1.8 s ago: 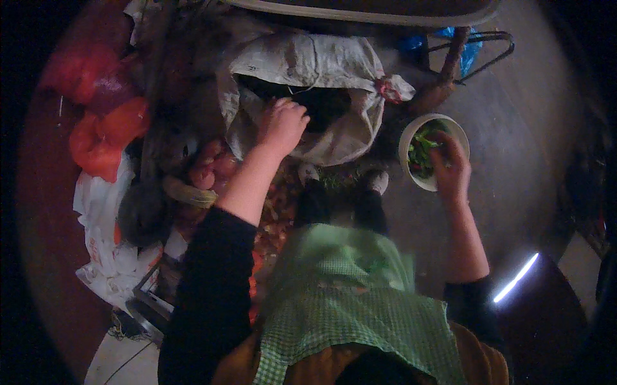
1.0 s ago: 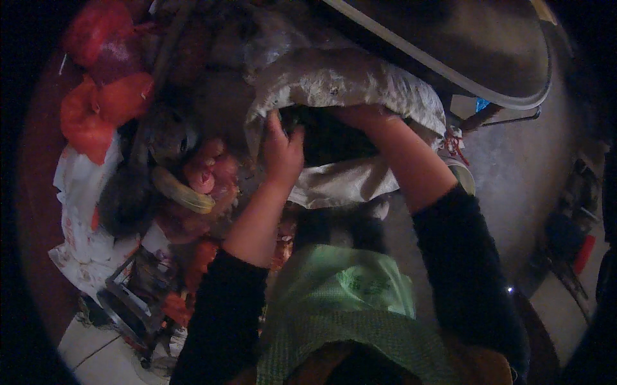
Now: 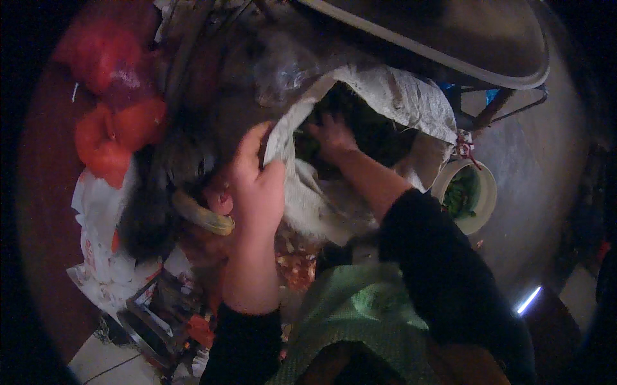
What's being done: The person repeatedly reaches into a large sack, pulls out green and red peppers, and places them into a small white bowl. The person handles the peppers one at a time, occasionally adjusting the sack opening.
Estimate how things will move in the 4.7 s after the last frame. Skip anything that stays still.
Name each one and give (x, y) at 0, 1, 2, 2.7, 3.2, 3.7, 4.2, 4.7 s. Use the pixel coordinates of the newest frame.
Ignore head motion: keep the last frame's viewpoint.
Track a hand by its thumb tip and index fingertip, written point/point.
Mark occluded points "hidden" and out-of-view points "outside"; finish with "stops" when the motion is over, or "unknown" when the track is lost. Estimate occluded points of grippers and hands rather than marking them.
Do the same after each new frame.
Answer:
large white woven sack: (357, 144) (347, 124) stops
bunch of green peppers: hidden (368, 116) (389, 114) (351, 102) (369, 134) (398, 164) (400, 189) (397, 194)
left hand: (274, 165)/(272, 123) (299, 164)/(286, 133) unknown
right hand: (311, 140)/(311, 124) (366, 147)/(371, 117) outside/(542, 372) (575, 280)/(520, 159) (534, 328)/(531, 293) (533, 283)/(519, 273) (553, 319)/(571, 318) (510, 329)/(519, 310)

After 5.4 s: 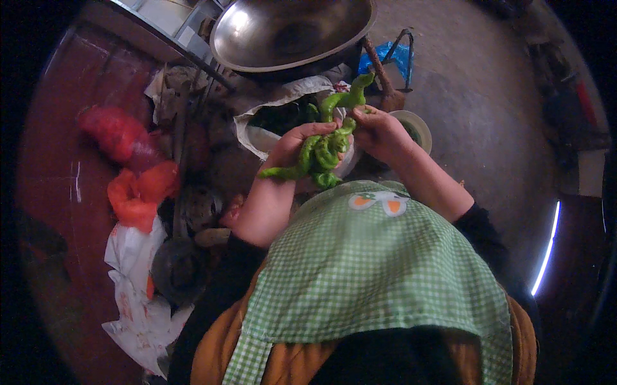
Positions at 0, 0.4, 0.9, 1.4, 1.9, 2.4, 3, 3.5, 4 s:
bunch of green peppers: (326, 142) (310, 142) (296, 117) (308, 116) (336, 126) (392, 145) (392, 145) hidden hidden
left hand: (328, 121)/(339, 122) (309, 118)/(326, 116) (291, 89)/(310, 86) (304, 90)/(305, 86) (349, 100)/(356, 102) (392, 112)/(389, 128) (273, 130)/(274, 129) (305, 141)/(297, 134) (280, 141)/(273, 138)
right hand: (356, 111)/(350, 108) (376, 110)/(365, 109) (331, 143)/(327, 137) (342, 139)/(348, 142) (385, 189)/(380, 180) (399, 219)/(397, 209) (388, 224)/(386, 219) (382, 240)/(379, 235) (376, 225)/(375, 220)

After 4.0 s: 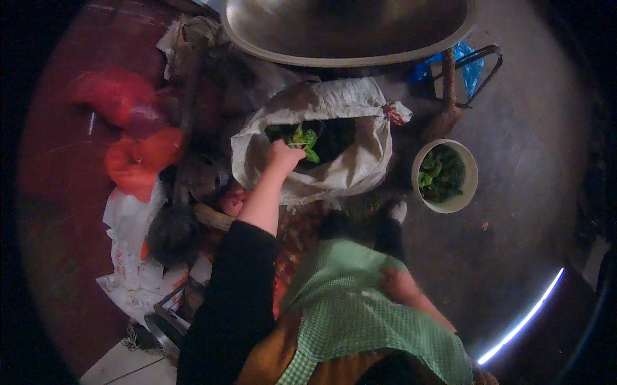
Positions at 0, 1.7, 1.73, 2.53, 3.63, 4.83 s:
small bunch of green peppers: (303, 142) (386, 254) (387, 252) (347, 262) (392, 250) hidden
left hand: (298, 152)/(290, 144) (399, 257)/(401, 237) (400, 258)/(401, 237) (317, 220)/(371, 218) (400, 254)/(399, 226) (309, 154)/(315, 141)
right hand: (381, 282)/(381, 272) (416, 237)/(421, 243) (418, 234)/(423, 242) (405, 276)/(391, 239) (444, 236)/(434, 236) (385, 283)/(385, 275)

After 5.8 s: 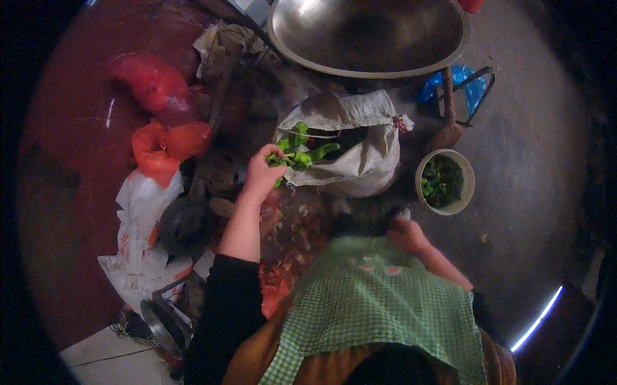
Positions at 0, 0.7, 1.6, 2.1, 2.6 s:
bunch of green peppers: (299, 152) (331, 162) (359, 195) (371, 204) (380, 193)
left hand: (285, 169)/(281, 158) (300, 176)/(292, 145) (342, 195)/(350, 179) (350, 208)/(364, 189) (337, 209)/(355, 204)
right hand: (388, 234)/(389, 225) (380, 154)/(354, 133) (367, 178)/(367, 164) (388, 177)/(393, 174) (425, 159)/(426, 146)

